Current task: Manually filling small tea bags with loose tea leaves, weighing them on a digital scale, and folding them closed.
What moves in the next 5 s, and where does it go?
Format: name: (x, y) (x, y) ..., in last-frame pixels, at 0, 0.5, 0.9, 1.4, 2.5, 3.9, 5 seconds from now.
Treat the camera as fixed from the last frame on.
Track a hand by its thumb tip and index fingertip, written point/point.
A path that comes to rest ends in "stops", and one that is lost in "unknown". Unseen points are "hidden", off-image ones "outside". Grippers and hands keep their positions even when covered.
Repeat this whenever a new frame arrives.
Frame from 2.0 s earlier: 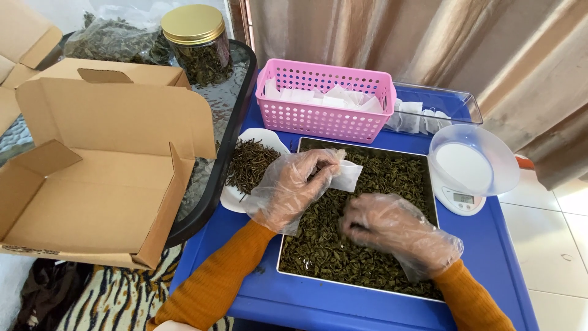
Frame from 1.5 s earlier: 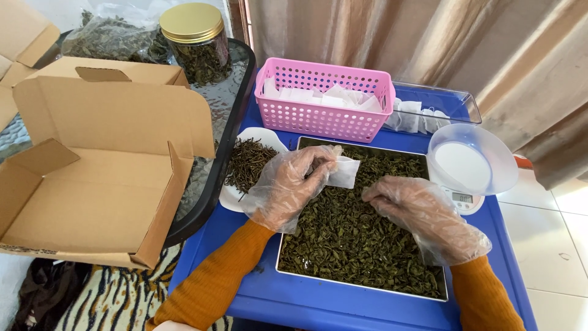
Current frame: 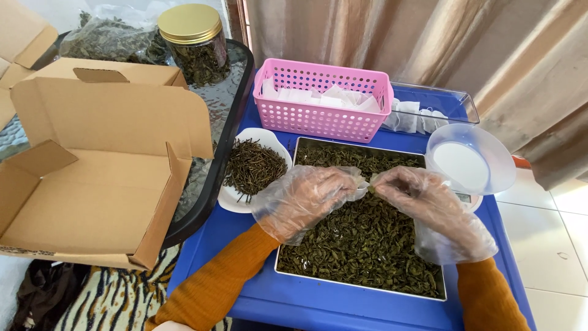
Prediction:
white drawstring tea bag: (356, 188) (355, 192) (356, 193) (356, 192) (345, 174) (358, 192) (347, 178)
left hand: (354, 192)/(355, 188) (353, 193)/(357, 185) (352, 195)/(360, 185) (349, 196)/(362, 186) (339, 166)/(340, 163) (355, 194)/(361, 192) (342, 166)/(342, 160)
right hand: (375, 191)/(374, 185) (362, 187)/(367, 181) (362, 193)/(363, 186) (364, 194)/(363, 184) (346, 219)/(348, 206) (364, 198)/(364, 188) (375, 204)/(378, 196)

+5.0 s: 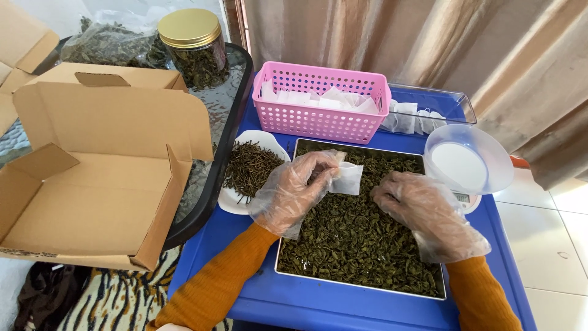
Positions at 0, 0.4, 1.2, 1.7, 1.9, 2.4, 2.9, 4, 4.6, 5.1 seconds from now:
white drawstring tea bag: (345, 178) (346, 179) (355, 191) (355, 193) (354, 195) (350, 186) (345, 177) (353, 190) (349, 189) (346, 194)
left hand: (340, 167)/(340, 161) (339, 169)/(338, 163) (348, 185)/(351, 182) (352, 189)/(354, 183) (353, 194)/(356, 188) (343, 178)/(346, 174) (339, 169)/(341, 163) (347, 182)/(347, 179) (345, 187)/(351, 172) (354, 189)/(354, 179)
right hand: (374, 204)/(377, 197) (364, 197)/(363, 184) (374, 181)/(379, 176) (356, 194)/(361, 187) (361, 200)/(362, 190) (388, 181)/(381, 167) (365, 191)/(362, 181) (387, 172)/(379, 165) (376, 176)/(371, 162) (364, 183)/(361, 163)

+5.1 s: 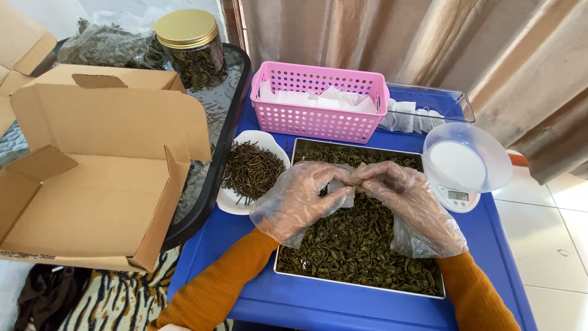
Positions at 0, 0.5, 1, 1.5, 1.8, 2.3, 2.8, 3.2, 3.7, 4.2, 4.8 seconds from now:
white drawstring tea bag: (344, 194) (341, 192) (345, 211) stops
left hand: (352, 188)/(352, 178) (347, 183)/(346, 177) (335, 172)/(339, 170) (298, 154)/(301, 154) (299, 154)/(297, 152) (326, 182)/(321, 176) (334, 191)/(330, 187) (326, 172)/(324, 171) (324, 170)/(321, 163) (323, 170)/(320, 163) (335, 176)/(336, 167)
right hand: (362, 183)/(359, 163) (374, 175)/(370, 167) (383, 182)/(376, 173) (387, 177)/(379, 169) (389, 176)/(381, 167) (380, 180)/(372, 171) (338, 165)/(337, 156) (340, 157)/(340, 154) (342, 157)/(343, 147) (335, 168)/(338, 159) (338, 174)/(336, 171)

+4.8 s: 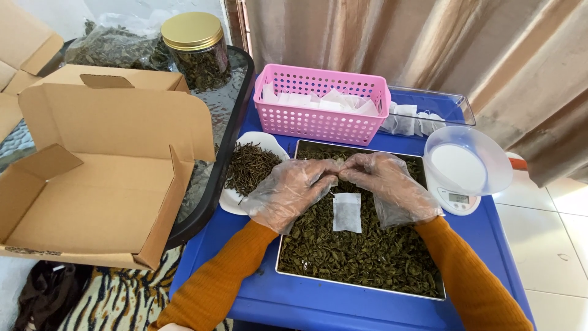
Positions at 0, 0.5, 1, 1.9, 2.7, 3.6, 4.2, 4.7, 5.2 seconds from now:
white drawstring tea bag: (347, 212) (347, 212) (347, 212) (346, 224) (347, 199) (346, 189) (344, 186) (348, 191) (349, 196)
left hand: (338, 176)/(339, 168) (311, 159)/(312, 159) (266, 153)/(266, 156) (348, 207)/(341, 192) (354, 189)/(347, 189) (336, 181)/(344, 173) (343, 181)/(343, 171) (343, 183)/(346, 181) (347, 189)/(347, 184)
right hand: (341, 175)/(339, 172) (359, 165)/(355, 162) (366, 172)/(361, 167) (347, 206)/(352, 204) (358, 200)/(357, 193) (393, 191)/(386, 188) (358, 196)/(359, 181) (374, 179)/(376, 176) (356, 185)/(364, 181)

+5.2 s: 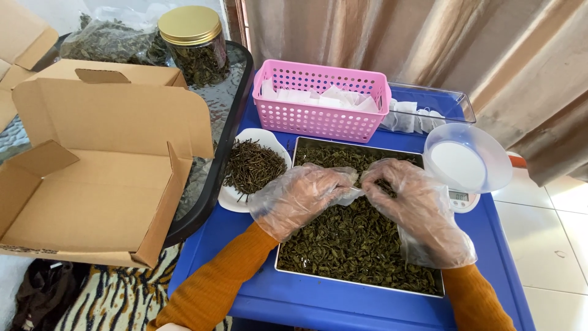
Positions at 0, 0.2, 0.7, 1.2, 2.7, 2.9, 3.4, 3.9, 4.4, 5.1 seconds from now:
white drawstring tea bag: (349, 194) (349, 194) (350, 195) (336, 174) (353, 193) (354, 195) (352, 195) (343, 181) stops
left hand: (348, 187)/(347, 182) (348, 192)/(346, 185) (344, 201)/(352, 192) (333, 169)/(335, 163) (352, 189)/(352, 184) (353, 188)/(351, 181) (355, 189)/(351, 179) (339, 175)/(340, 169) stops
right hand: (357, 183)/(365, 179) (357, 185)/(361, 178) (378, 194)/(369, 183) (343, 217)/(334, 209) (379, 179)/(379, 175) (367, 186)/(369, 181) (355, 194)/(354, 184) (357, 204)/(355, 198) (362, 206)/(352, 196) (351, 213)/(352, 204)

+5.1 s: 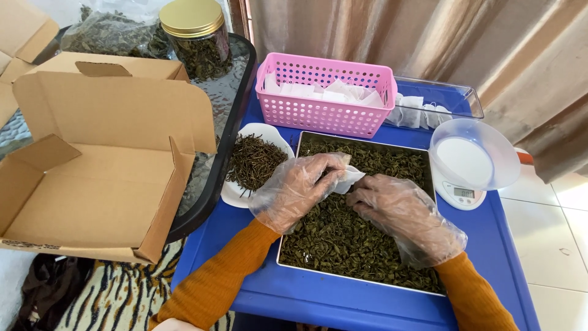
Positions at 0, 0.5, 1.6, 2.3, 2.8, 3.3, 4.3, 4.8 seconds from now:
white drawstring tea bag: (347, 179) (356, 189) (355, 190) (355, 190) (349, 173) (345, 171) (346, 175) (354, 182)
left hand: (346, 172)/(346, 163) (358, 182)/(356, 177) (351, 190)/(356, 178) (354, 187)/(358, 178) (340, 169)/(345, 162) (337, 164)/(342, 158) (344, 169)/(346, 161) (350, 175)/(349, 171)
right hand: (355, 210)/(355, 200) (370, 185)/(374, 178) (364, 192)/(365, 181) (361, 194)/(364, 178) (362, 200)/(362, 190) (352, 212)/(355, 206) (354, 211)/(355, 202) (380, 185)/(378, 179)

